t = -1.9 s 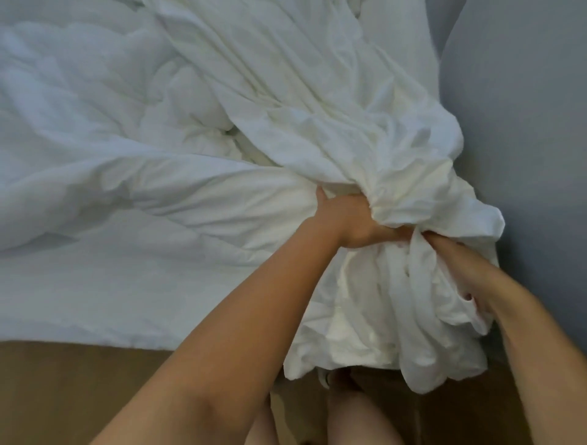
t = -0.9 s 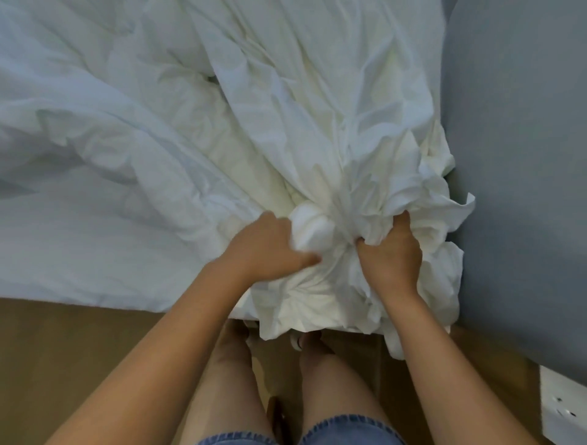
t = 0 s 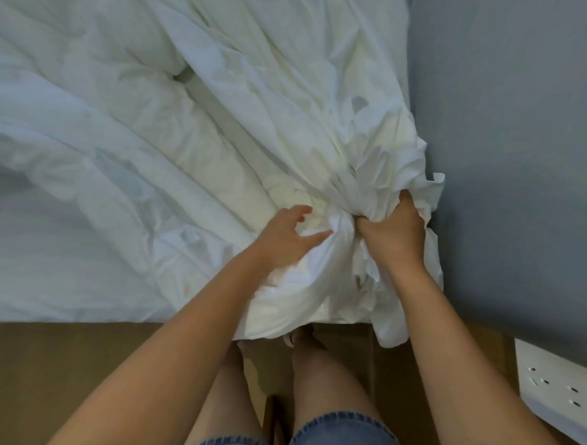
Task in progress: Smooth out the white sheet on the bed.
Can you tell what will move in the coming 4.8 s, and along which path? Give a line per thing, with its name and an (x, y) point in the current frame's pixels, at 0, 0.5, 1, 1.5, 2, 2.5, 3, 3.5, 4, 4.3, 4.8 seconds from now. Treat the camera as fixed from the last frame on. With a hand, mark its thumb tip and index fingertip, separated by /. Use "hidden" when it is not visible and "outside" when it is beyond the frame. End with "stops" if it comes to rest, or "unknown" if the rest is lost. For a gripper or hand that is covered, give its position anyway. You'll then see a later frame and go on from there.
white sheet (duvet cover): (339, 147) (330, 141) (347, 147) (350, 103) (344, 112) (340, 144) (336, 153) (342, 131) (327, 124) (312, 117) (316, 121)
white quilted duvet: (138, 156) (67, 159) (135, 170) (157, 161) (157, 161) (157, 161) (148, 185) (106, 157) (122, 155) stops
left hand: (330, 230)/(314, 209) (236, 246)/(215, 240) (337, 258)/(312, 225) (369, 162)/(370, 157) (381, 185)/(378, 179) (333, 216)/(343, 212) (345, 313)/(347, 269) (312, 142)/(300, 140) (336, 196)/(329, 214) (344, 168)/(359, 179) (324, 185)/(335, 184)
right hand: (358, 207)/(381, 187) (344, 222)/(365, 200) (354, 221)/(370, 197) (337, 193)/(360, 163) (379, 181)/(399, 168) (360, 228)/(357, 199) (361, 231)/(359, 203) (350, 217)/(356, 186) (353, 208)/(363, 168) (303, 222)/(310, 183) (355, 189)/(363, 168)

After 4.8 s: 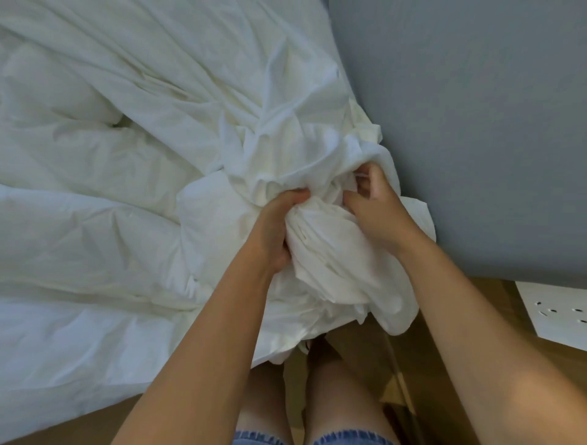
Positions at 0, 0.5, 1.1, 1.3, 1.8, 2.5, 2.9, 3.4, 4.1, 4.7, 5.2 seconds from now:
white sheet (duvet cover): (284, 138) (286, 139) (288, 153) (290, 146) (267, 159) (266, 151) (267, 150) (263, 146) (283, 168) (263, 205) (247, 199)
left hand: (312, 196)/(320, 192) (305, 196)/(322, 191) (309, 216)/(313, 207) (320, 201)/(322, 194) (263, 230)/(253, 233) (313, 212)/(298, 207) (263, 224)/(261, 220) (291, 207)/(270, 214) (265, 236)/(245, 250) (226, 276)/(201, 271) (228, 277)/(223, 265)
right hand: (339, 191)/(340, 169) (317, 191)/(312, 193) (316, 211)/(317, 208) (348, 178)/(353, 194) (389, 244)/(392, 232) (314, 201)/(308, 190) (348, 162)/(343, 170) (309, 187)/(312, 191) (430, 238)/(426, 229) (416, 243)/(422, 243) (266, 296)/(257, 237)

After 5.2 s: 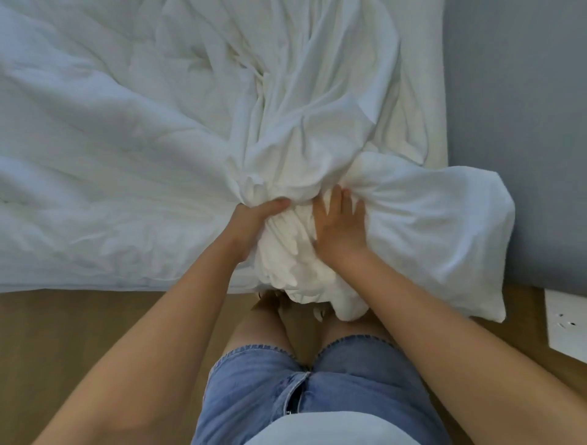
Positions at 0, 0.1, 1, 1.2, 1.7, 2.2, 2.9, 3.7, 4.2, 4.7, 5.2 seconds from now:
white sheet (duvet cover): (321, 147) (312, 147) (228, 146) (229, 149) (232, 107) (238, 69) (157, 45) (159, 75) (233, 102) (275, 123) (272, 119)
left hand: (290, 202)/(285, 196) (287, 197)/(281, 194) (154, 173)/(160, 175) (157, 196)/(155, 199) (209, 98)/(217, 119) (213, 91)/(228, 106) (84, 114)/(65, 121) (170, 106)/(171, 95) (316, 171)/(310, 163) (326, 197)/(357, 182) (323, 141)/(312, 117)
right hand: (310, 234)/(318, 185) (321, 217)/(323, 183) (289, 217)/(296, 213) (276, 245)/(279, 236) (210, 87)/(220, 91) (232, 100)/(229, 96) (119, 99)/(148, 83) (193, 104)/(210, 99) (307, 170)/(325, 188) (331, 210)/(354, 210) (344, 193)/(370, 221)

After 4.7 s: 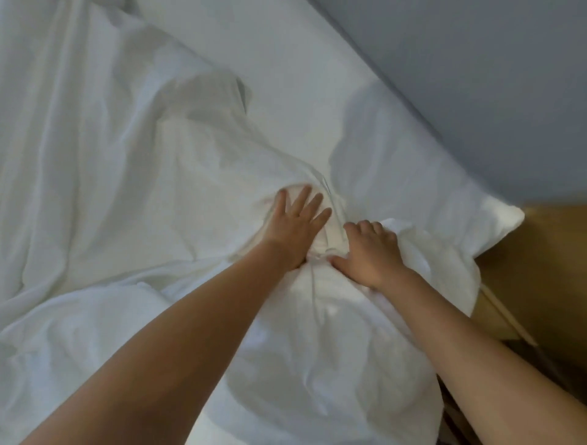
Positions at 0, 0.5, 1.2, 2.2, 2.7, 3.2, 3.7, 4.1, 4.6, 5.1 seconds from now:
white sheet (duvet cover): (193, 220) (174, 247) (187, 253) (275, 213) (255, 220) (210, 208) (159, 220) (170, 226) (180, 221) (120, 131)
left hand: (309, 242)/(327, 201) (255, 210)/(223, 188) (229, 187)/(224, 181) (423, 102)/(384, 149) (381, 184)/(377, 189) (286, 183)/(287, 189) (225, 267)/(200, 284) (284, 217)/(281, 233) (271, 152)/(271, 205) outside/(243, 15)
right hand: (325, 253)/(347, 230) (326, 251)/(382, 259) (397, 238)/(394, 238) (455, 191)/(474, 175) (426, 202)/(462, 163) (409, 176)/(398, 199) (313, 276)/(364, 283) (310, 186)/(316, 187) (302, 196)/(317, 189) (321, 121)/(350, 125)

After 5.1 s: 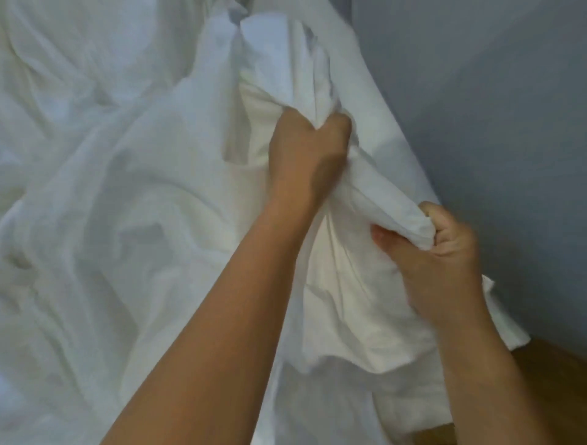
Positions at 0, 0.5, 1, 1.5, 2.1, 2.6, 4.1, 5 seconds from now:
white sheet (duvet cover): (220, 202) (200, 164) (158, 155) (131, 164) (158, 151) (179, 152) (196, 122) (202, 96)
left hand: (338, 120)/(332, 130) (268, 129)/(260, 116) (172, 157)/(158, 176) (115, 145)/(127, 152) (221, 128)/(207, 148) (261, 163)/(241, 136) (257, 123)/(215, 94) (241, 26)/(238, 23)
right hand: (369, 228)/(392, 240) (314, 127)/(340, 136) (212, 153)/(242, 148) (142, 176)/(127, 174) (260, 98)/(268, 121) (277, 158)/(315, 166) (255, 112)/(291, 103) (287, 32)/(299, 50)

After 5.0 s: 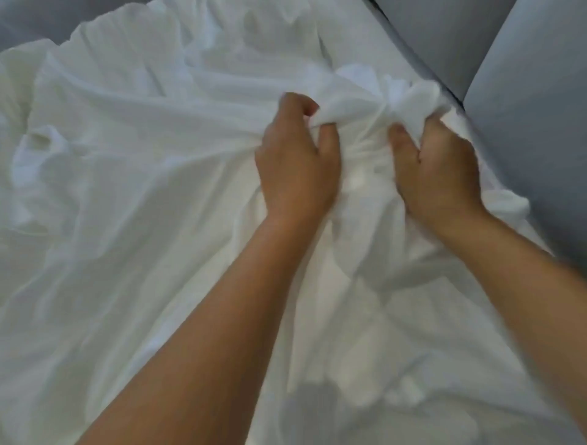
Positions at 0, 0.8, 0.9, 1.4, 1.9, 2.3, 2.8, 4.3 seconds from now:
white sheet (duvet cover): (248, 211) (261, 269) (258, 274) (188, 298) (165, 294) (94, 342) (97, 378) outside
left hand: (323, 117)/(317, 112) (259, 280)/(222, 278) (263, 271)/(246, 283) (93, 335)/(73, 332) (4, 332)/(2, 323) (47, 360)/(64, 346) outside outside
right hand: (392, 122)/(404, 146) (319, 343)/(339, 289) (300, 316)/(323, 265) (168, 307)/(185, 260) (56, 357)/(108, 311) (68, 419)/(84, 353) outside/(91, 393) outside

